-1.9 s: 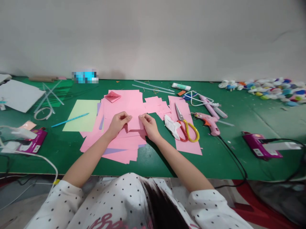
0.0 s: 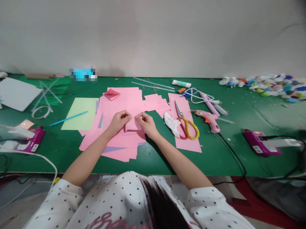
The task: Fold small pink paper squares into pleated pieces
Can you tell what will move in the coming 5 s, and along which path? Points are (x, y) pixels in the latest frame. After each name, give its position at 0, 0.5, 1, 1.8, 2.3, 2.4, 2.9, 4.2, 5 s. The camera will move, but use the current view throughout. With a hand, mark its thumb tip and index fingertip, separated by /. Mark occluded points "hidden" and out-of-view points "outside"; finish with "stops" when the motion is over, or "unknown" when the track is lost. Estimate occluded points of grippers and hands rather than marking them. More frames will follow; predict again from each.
left hand: (133, 117)/(131, 119) (132, 117)/(131, 119) (132, 116)/(131, 119) (134, 118)/(133, 120) (134, 118)/(133, 120) (133, 118)/(132, 120) (130, 115)/(128, 117) (133, 115)/(133, 113) (135, 117)/(135, 116)

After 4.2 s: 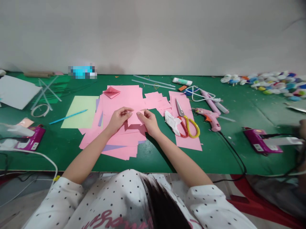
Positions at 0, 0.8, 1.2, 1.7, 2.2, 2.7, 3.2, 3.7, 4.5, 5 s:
small pink paper square: (135, 118) (136, 121) (137, 121) (137, 122) (135, 122) (135, 123) (131, 118) (135, 119) (138, 117) (140, 114)
left hand: (133, 113)/(133, 111) (135, 115)/(135, 114) (136, 116)/(135, 114) (136, 116)/(135, 115) (135, 115)/(131, 119) (135, 116)/(131, 120) (129, 111)/(124, 116) (133, 114)/(131, 118) (129, 118)/(130, 119) (136, 120)/(135, 110)
right hand: (138, 112)/(139, 115) (137, 114)/(138, 116) (137, 114)/(138, 116) (136, 114)/(136, 116) (136, 115)/(136, 116) (136, 116)/(137, 118) (144, 114)/(144, 115) (140, 111)/(140, 113) (146, 107)/(145, 110) (146, 107)/(145, 107)

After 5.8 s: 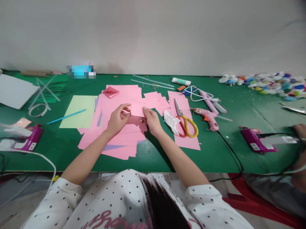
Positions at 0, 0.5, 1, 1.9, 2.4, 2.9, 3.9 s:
small pink paper square: (137, 110) (134, 115) (134, 117) (136, 118) (132, 117) (132, 118) (136, 117)
left hand: (129, 114)/(130, 106) (126, 114)/(127, 102) (125, 114)/(132, 113) (132, 118)/(136, 113) (135, 117)/(133, 120) (135, 116)/(132, 118) (137, 117)/(134, 116)
right hand: (143, 106)/(142, 115) (137, 110)/(136, 118) (136, 112)/(135, 117) (138, 111)/(136, 118) (143, 108)/(133, 108) (136, 114)/(135, 113) (139, 110)/(139, 113)

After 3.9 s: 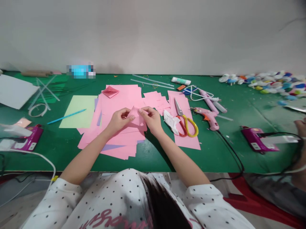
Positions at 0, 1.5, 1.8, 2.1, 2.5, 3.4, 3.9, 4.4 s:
small pink paper square: (135, 116) (135, 118) (135, 118) (136, 119) (136, 120) (131, 125) (130, 125) (127, 121)
left hand: (137, 117)/(133, 116) (133, 114)/(132, 109) (133, 114)/(132, 110) (134, 115)/(133, 111) (134, 114)/(133, 112) (133, 114)/(132, 114) (132, 115)/(131, 115) (127, 111)/(127, 112)
right hand: (139, 110)/(139, 112) (140, 109)/(141, 114) (141, 108)/(141, 112) (141, 109)/(141, 113) (141, 109)/(141, 112) (133, 114)/(135, 118) (132, 116)/(134, 120) (134, 117)/(135, 120)

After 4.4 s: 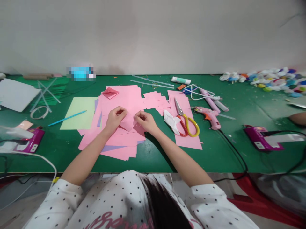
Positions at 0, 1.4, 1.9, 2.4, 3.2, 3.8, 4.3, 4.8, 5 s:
small pink paper square: (127, 122) (125, 120) (125, 121) (126, 120) (128, 123) (128, 120) (130, 125) (135, 118) (137, 113)
left hand: (127, 112)/(127, 113) (123, 111)/(122, 114) (123, 112)/(123, 114) (125, 112)/(125, 114) (130, 115)/(129, 116) (127, 113)/(126, 114) (128, 117)/(128, 118) (124, 114)/(124, 113) (134, 122)/(134, 109)

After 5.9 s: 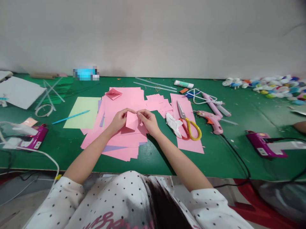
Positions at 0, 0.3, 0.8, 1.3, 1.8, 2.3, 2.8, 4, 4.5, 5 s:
small pink paper square: (132, 121) (133, 110) (130, 112) (130, 113) (132, 116) (134, 120) (134, 121) (136, 124) (148, 110) (137, 117)
left hand: (131, 116)/(136, 114) (131, 110)/(129, 115) (130, 109)/(125, 116) (130, 111)/(127, 105) (132, 112)/(131, 109) (135, 114)/(131, 118) (133, 113)/(132, 115) (131, 117)/(132, 118) (137, 119)/(136, 115) (137, 117)/(135, 114)
right hand: (137, 113)/(137, 114) (139, 114)/(138, 113) (137, 113)/(142, 114) (139, 112)/(136, 110) (136, 114)/(137, 114) (138, 113)/(138, 114) (141, 116)/(141, 117) (137, 114)/(138, 117) (157, 104)/(155, 109) (143, 109)/(144, 114)

